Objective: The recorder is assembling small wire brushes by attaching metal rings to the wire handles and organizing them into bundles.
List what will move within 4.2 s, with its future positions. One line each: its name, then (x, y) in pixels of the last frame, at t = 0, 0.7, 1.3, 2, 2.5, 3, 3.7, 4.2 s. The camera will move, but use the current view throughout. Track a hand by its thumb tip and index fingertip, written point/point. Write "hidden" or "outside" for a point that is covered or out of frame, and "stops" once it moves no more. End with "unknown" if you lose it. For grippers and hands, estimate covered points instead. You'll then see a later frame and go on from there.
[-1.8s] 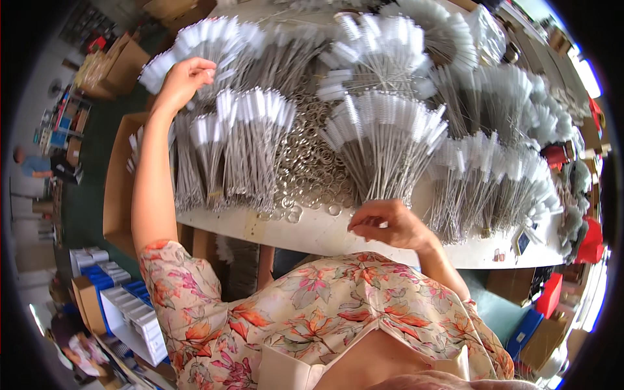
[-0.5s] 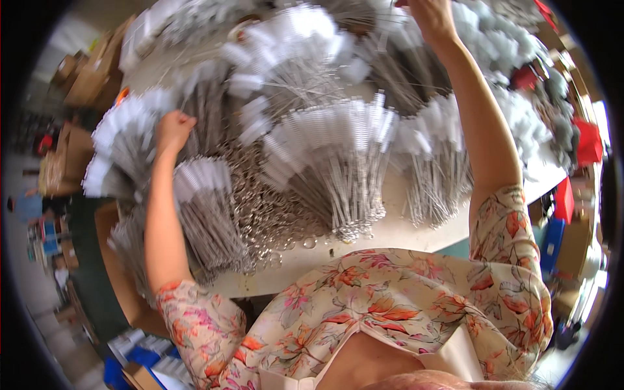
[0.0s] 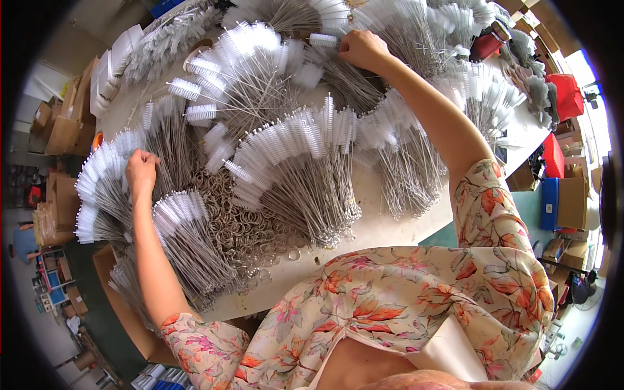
bunch of white-bristled wire brushes: hidden (74, 196) (170, 228) (357, 253) (411, 220) (395, 218) (370, 232) (322, 256)
metal split ring: hidden hidden hidden hidden hidden (292, 242) (304, 276) (291, 274)
left hand: (151, 153)/(150, 158) (98, 224)/(98, 207) (186, 228)/(201, 216) (363, 256)/(362, 255) (345, 273)/(341, 268) (292, 252)/(289, 251) (299, 297)/(298, 284) (294, 297)/(284, 289)
right hand: (346, 54)/(345, 51) (442, 10)/(448, 12) outside (367, 212)/(353, 221) (368, 247)/(369, 244) (349, 251)/(348, 247) (323, 291)/(313, 293) (302, 298)/(297, 292)

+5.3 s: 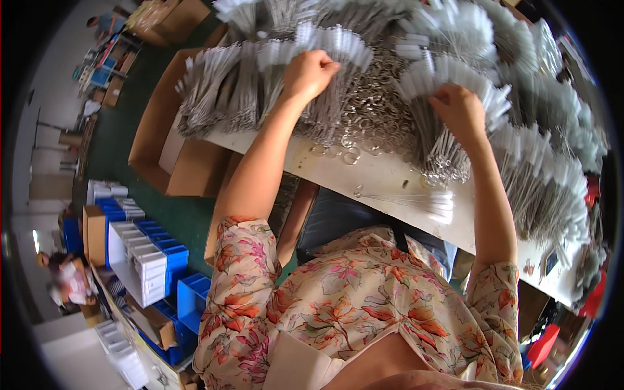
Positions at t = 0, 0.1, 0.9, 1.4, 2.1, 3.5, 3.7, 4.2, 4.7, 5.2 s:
bunch of white-bristled wire brushes: hidden hidden hidden (536, 147) (558, 247) (569, 249) (589, 240) (525, 152) (431, 212) (429, 196)
left hand: (339, 66)/(329, 68) (333, 61)/(327, 65) (226, 76)/(223, 82) (204, 83)/(208, 78) (239, 82)/(250, 83) (334, 123)/(343, 131) (339, 125)/(348, 133) (469, 162)/(479, 153) (445, 192)/(455, 185) (423, 225)/(444, 174)
right hand: (434, 97)/(437, 97) (440, 92)/(441, 91) (518, 173)/(519, 175) (530, 160)/(527, 160) (553, 241)/(544, 249) (562, 234)/(556, 239) (585, 227)/(582, 230) (529, 148)/(514, 136) (481, 165)/(468, 160) (429, 198)/(420, 194)

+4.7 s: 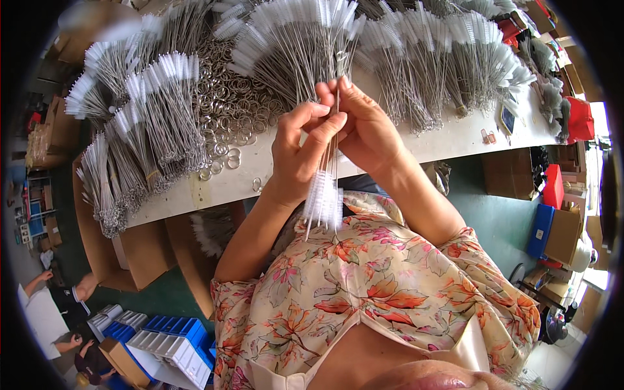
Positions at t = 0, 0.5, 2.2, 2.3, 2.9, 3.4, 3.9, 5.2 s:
bunch of white-bristled wire brushes: hidden hidden (297, 158) (296, 157) (270, 171) (252, 198) (182, 271) hidden
metal split ring: (257, 184) hidden (273, 133) (269, 128) (244, 133) (228, 177) (167, 245) hidden
bunch of white-bristled wire brushes: (329, 161) (309, 149) (288, 125) (283, 124) (276, 137) (254, 181) (183, 267) hidden
left hand: (333, 131)/(335, 119) (314, 184)/(305, 119) (267, 141)/(263, 115) (260, 134)/(255, 107) (233, 129)/(245, 129) (216, 175)/(229, 160) (157, 238)/(171, 230) (120, 57)/(112, 58)
right hand: (352, 81)/(332, 86) (310, 151)/(300, 153) (292, 128)/(285, 131) (283, 125)/(276, 129) (274, 141)/(268, 139) (250, 176)/(245, 172) (245, 193)/(243, 190) (343, 35)/(337, 38)

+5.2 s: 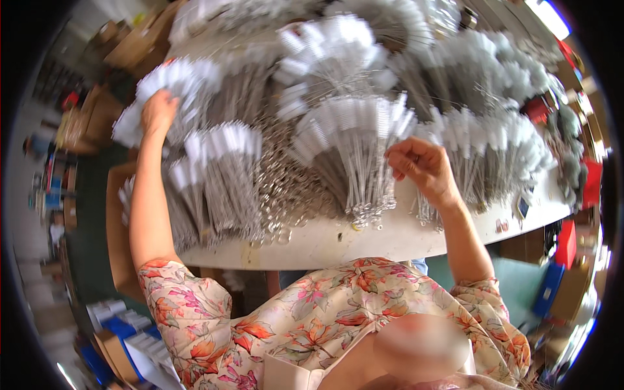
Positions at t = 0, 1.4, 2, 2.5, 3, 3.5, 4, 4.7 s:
bunch of white-bristled wire brushes: hidden (175, 59) (205, 173) (216, 194) (304, 135) (385, 242) (466, 217) (432, 234)
left hand: (175, 98)/(166, 95) (187, 69)/(187, 61) (203, 180)/(220, 182) (215, 213)/(228, 216) (333, 164)/(344, 149) (392, 223)/(397, 217) (362, 252)/(363, 243) (295, 227)/(291, 226)
right hand: (393, 157)/(387, 155) (419, 35)/(417, 35) (442, 35)/(446, 39) (497, 80)/(501, 78) (506, 54)/(489, 55) (420, 194)/(396, 193) (433, 232)/(428, 232) (387, 241)/(387, 236)

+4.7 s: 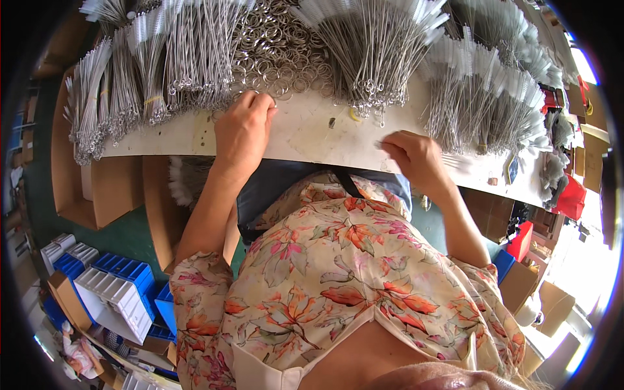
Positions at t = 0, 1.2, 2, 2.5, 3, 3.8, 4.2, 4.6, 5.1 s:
bunch of white-bristled wire brushes: (434, 156) (360, 110) (356, 121) (346, 119) (364, 133) (351, 135) stops
metal split ring: (263, 102) (326, 110) (326, 104) (320, 105) (292, 147) stops
bunch of white-bristled wire brushes: hidden hidden hidden hidden hidden hidden hidden (481, 75) (527, 97)
left hand: (273, 108)/(267, 104) (312, 118)/(322, 82) (316, 115)/(326, 81) (311, 110)/(323, 78) (214, 20)/(197, 27) (188, 19)/(192, 25) (107, 82)/(106, 89) (107, 87)/(107, 90) (90, 70)/(90, 61)
right hand: (388, 146)/(387, 141) (358, 108)/(333, 114) (353, 120)/(344, 122) (341, 121)/(333, 118) (316, 157)/(307, 146) (438, 7)/(430, 1) (491, 89)/(488, 84) (477, 90)/(480, 93) (526, 107)/(524, 105)

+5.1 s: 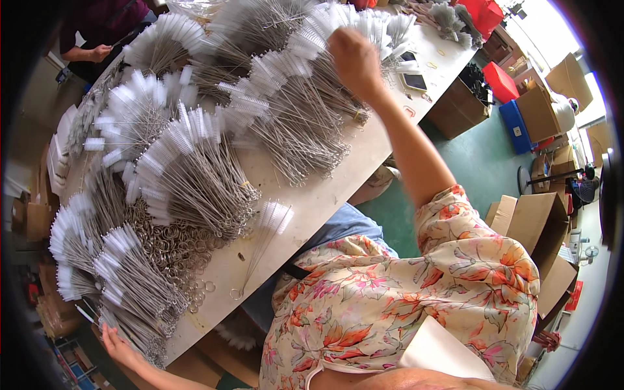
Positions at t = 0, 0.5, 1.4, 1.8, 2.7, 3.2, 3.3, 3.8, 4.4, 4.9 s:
bunch of white-bristled wire brushes: (263, 244) (263, 244) hidden hidden (271, 240) (239, 275) (238, 276) (231, 280) (230, 297) (234, 309)
metal split ring: (236, 293) (236, 293) (236, 293) (229, 293) (212, 293) (216, 304) (214, 304) (195, 305) (191, 301) (201, 325)
bunch of white-bristled wire brushes: (327, 34) (377, 8) (275, 272) (245, 269) (249, 258) (239, 291) (238, 291) (200, 298) (209, 292) (216, 309)
left hand: (110, 327)/(104, 322) (118, 320)/(122, 307) (261, 240)/(252, 235) (276, 321)/(214, 236) (216, 292)/(216, 295) (211, 307)/(206, 296) (210, 306)/(203, 293) (193, 306)/(172, 296) (187, 301)/(185, 287) (192, 325)/(192, 308)
right hand: (337, 42)/(335, 42) (370, 20)/(374, 20) (241, 194)/(231, 207) (237, 275)/(237, 276) (242, 286)/(239, 285) (232, 295)/(238, 296) (232, 295)/(237, 297) (197, 299)/(197, 294) (205, 293)/(199, 287) (215, 312)/(211, 307)

